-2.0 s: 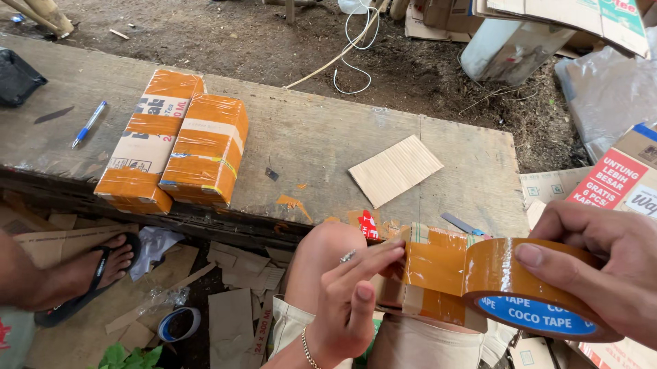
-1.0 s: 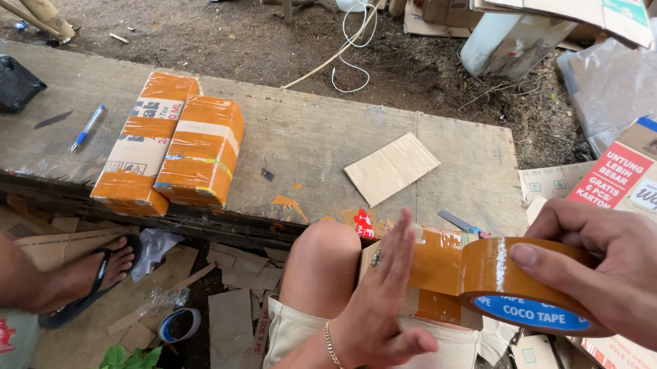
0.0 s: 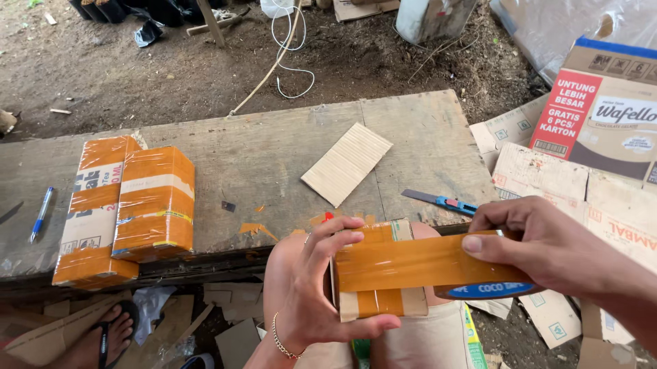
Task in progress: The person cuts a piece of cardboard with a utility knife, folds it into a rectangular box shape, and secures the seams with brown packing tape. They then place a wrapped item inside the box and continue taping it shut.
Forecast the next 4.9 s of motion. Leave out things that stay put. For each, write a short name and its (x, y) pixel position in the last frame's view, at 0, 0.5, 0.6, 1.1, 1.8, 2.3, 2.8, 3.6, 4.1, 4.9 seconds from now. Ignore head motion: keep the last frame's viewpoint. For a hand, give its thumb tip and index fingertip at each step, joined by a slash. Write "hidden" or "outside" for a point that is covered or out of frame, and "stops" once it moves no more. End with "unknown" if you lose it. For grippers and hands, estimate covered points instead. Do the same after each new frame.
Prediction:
long taped cardboard box: (378, 273) (392, 275) (403, 285) (455, 289) (326, 112) (319, 106) (367, 203) (341, 166) (351, 106) (314, 79)
roll of brown packing tape: (488, 269) (469, 280) (479, 288) outside (406, 208) (396, 183) hidden outside (387, 199) (352, 153)
left hand: (394, 323)/(354, 238) (410, 326)/(366, 244) (426, 340)/(383, 248) (431, 232)/(471, 25) outside (297, 130)/outside (419, 198)/(337, 11) (360, 95)/outside (343, 60)/outside (310, 58)/outside
right hand: (461, 241)/(474, 250) (463, 251)/(468, 264) (474, 257)/(478, 271) outside/(656, 214) (410, 166)/(403, 138) (417, 136)/(395, 125) unknown

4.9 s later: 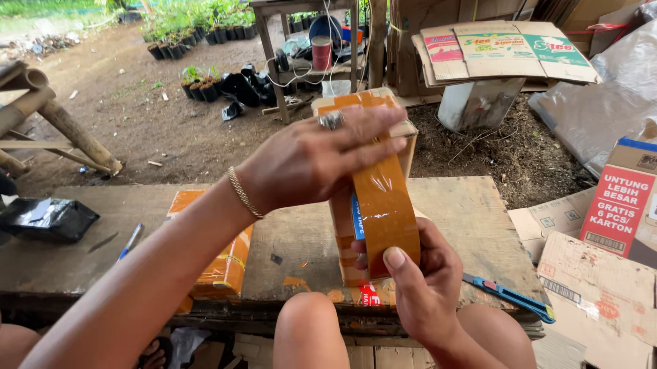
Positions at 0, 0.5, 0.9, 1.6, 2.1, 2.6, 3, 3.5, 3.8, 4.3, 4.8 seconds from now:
long taped cardboard box: (364, 184) (346, 181) (354, 185) (346, 163) (330, 191) (347, 201) (347, 183) (357, 173) (364, 174) (345, 161) (345, 161)
roll of brown packing tape: (385, 234) (370, 234) (377, 235) (362, 234) (353, 289) (353, 289) (353, 289) (375, 258) (369, 254) (342, 226) (326, 231)
blue utility knife: (510, 296) (510, 296) (510, 296) (510, 296) (480, 294) (477, 207) (424, 113) (430, 101) (429, 87) (504, 138) (504, 166)
left hand: (363, 170)/(394, 140) (413, 80)/(365, 130) (432, 88)/(365, 131) (444, 136)/(390, 92) (387, 138)/(353, 118) (415, 173)/(380, 105) (278, 84)/(224, 37) (362, 222)/(344, 198) (366, 222)/(383, 201) (337, 194)/(360, 181) (325, 198)/(351, 184)
right hand: (391, 249)/(383, 229) (380, 254)/(372, 229) (384, 254)/(378, 227) (349, 231)/(355, 235) (480, 301)/(488, 275) (445, 218)/(463, 178) (390, 113)/(376, 111) (397, 126)/(394, 102) (416, 98)/(407, 109) (453, 156)/(450, 106) (428, 162)/(415, 139)

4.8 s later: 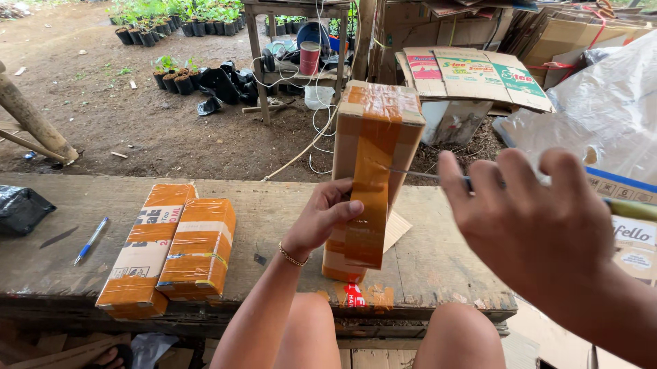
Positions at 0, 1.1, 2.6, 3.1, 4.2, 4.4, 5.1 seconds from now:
long taped cardboard box: (368, 174) (360, 171) (382, 188) (341, 205) (410, 209) (432, 210) (380, 266)
roll of brown packing tape: (364, 234) (360, 211) (346, 220) hidden (326, 218) (362, 215) (310, 232)
blue utility knife: (493, 184) (478, 263) stops
left hand: (360, 205)/(376, 193) (356, 189)/(371, 175) (342, 235)/(333, 215) (319, 223)/(342, 207) (333, 217)/(303, 216) (356, 221)/(342, 210) (319, 246)/(287, 222)
right hand: (471, 180)/(458, 161) (334, 83)/(365, 94) (408, 226)/(440, 199) (384, 280)/(403, 230) (428, 260)/(471, 207) (438, 249)/(485, 211) (388, 247)/(422, 283)

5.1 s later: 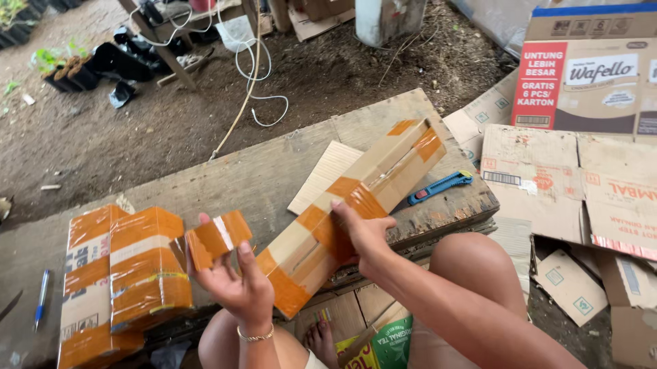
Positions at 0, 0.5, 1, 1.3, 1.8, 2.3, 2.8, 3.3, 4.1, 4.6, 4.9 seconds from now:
long taped cardboard box: (349, 213) (320, 206) (329, 189) (322, 203) (285, 231) (287, 222) (287, 222) (287, 222) (292, 218) (288, 219) (287, 220)
roll of brown packing tape: (219, 239) (235, 219) (239, 176) (238, 209) (278, 225) (396, 236) (421, 228) (417, 231) (421, 226) stops
left hand: (243, 245)/(188, 237) (260, 218)/(219, 202) (252, 183)/(208, 167) (253, 224)/(206, 202) (280, 242)/(244, 207) (377, 229)/(383, 206) (409, 184)/(403, 189) (394, 169)/(392, 169) (415, 113)/(387, 136) (406, 118)/(384, 140) (407, 121)/(384, 145)
right hand: (336, 204)/(391, 222) (350, 195)/(362, 173) (384, 176)/(343, 142) (395, 203)/(351, 161) (336, 243)/(307, 200) (399, 282)/(397, 250) (428, 273)/(426, 244) (415, 253)/(410, 250) (420, 222)/(408, 233) stops

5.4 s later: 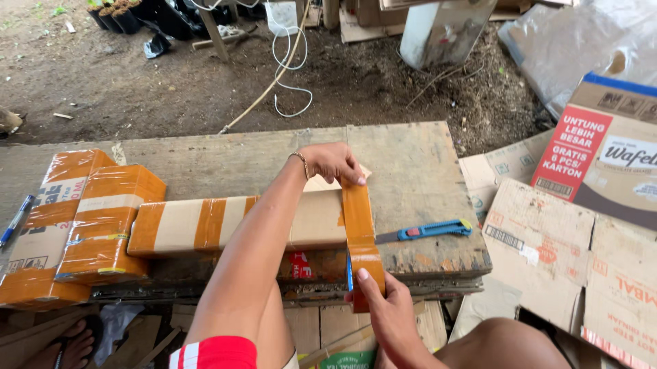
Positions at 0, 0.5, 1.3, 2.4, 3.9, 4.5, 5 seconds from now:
left hand: (364, 182)/(355, 183) (357, 188)/(355, 177) (364, 191)/(355, 186) (365, 197)/(350, 182) (392, 199)/(348, 209) (387, 192)/(350, 197) (388, 195)/(350, 209)
right hand: (362, 272)/(353, 277) (358, 269)/(350, 274) (358, 270)/(350, 274) (356, 273)/(350, 280) (353, 280)/(349, 285) stops

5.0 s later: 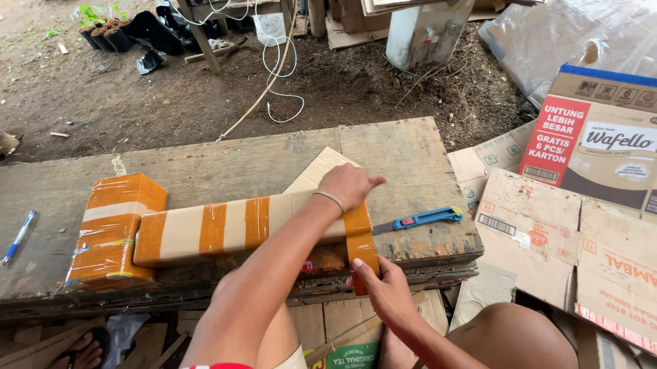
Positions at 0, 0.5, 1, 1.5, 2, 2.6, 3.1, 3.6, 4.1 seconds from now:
long taped cardboard box: (253, 223) (254, 223) (252, 223) (245, 221) (237, 209) (214, 243) (210, 243) stops
roll of brown packing tape: (363, 266) (365, 259) (365, 259) (363, 254) (346, 181) (331, 213) (330, 226) (332, 304) (338, 315)
left hand: (386, 182)/(351, 198) (398, 206)/(362, 157) (358, 178)/(354, 151) (303, 244)/(314, 182) (307, 216)/(311, 156) (312, 273)/(307, 203) (314, 274)/(306, 204) (310, 264)/(301, 196) (311, 267)/(303, 200)
right hand: (357, 261)/(354, 267) (359, 253)/(356, 263) (360, 254)/(356, 260) (360, 244)/(353, 249) (348, 185)/(343, 180) (335, 213)/(326, 211) (330, 231)/(325, 234) (337, 287)/(327, 293) (343, 306)/(334, 312)

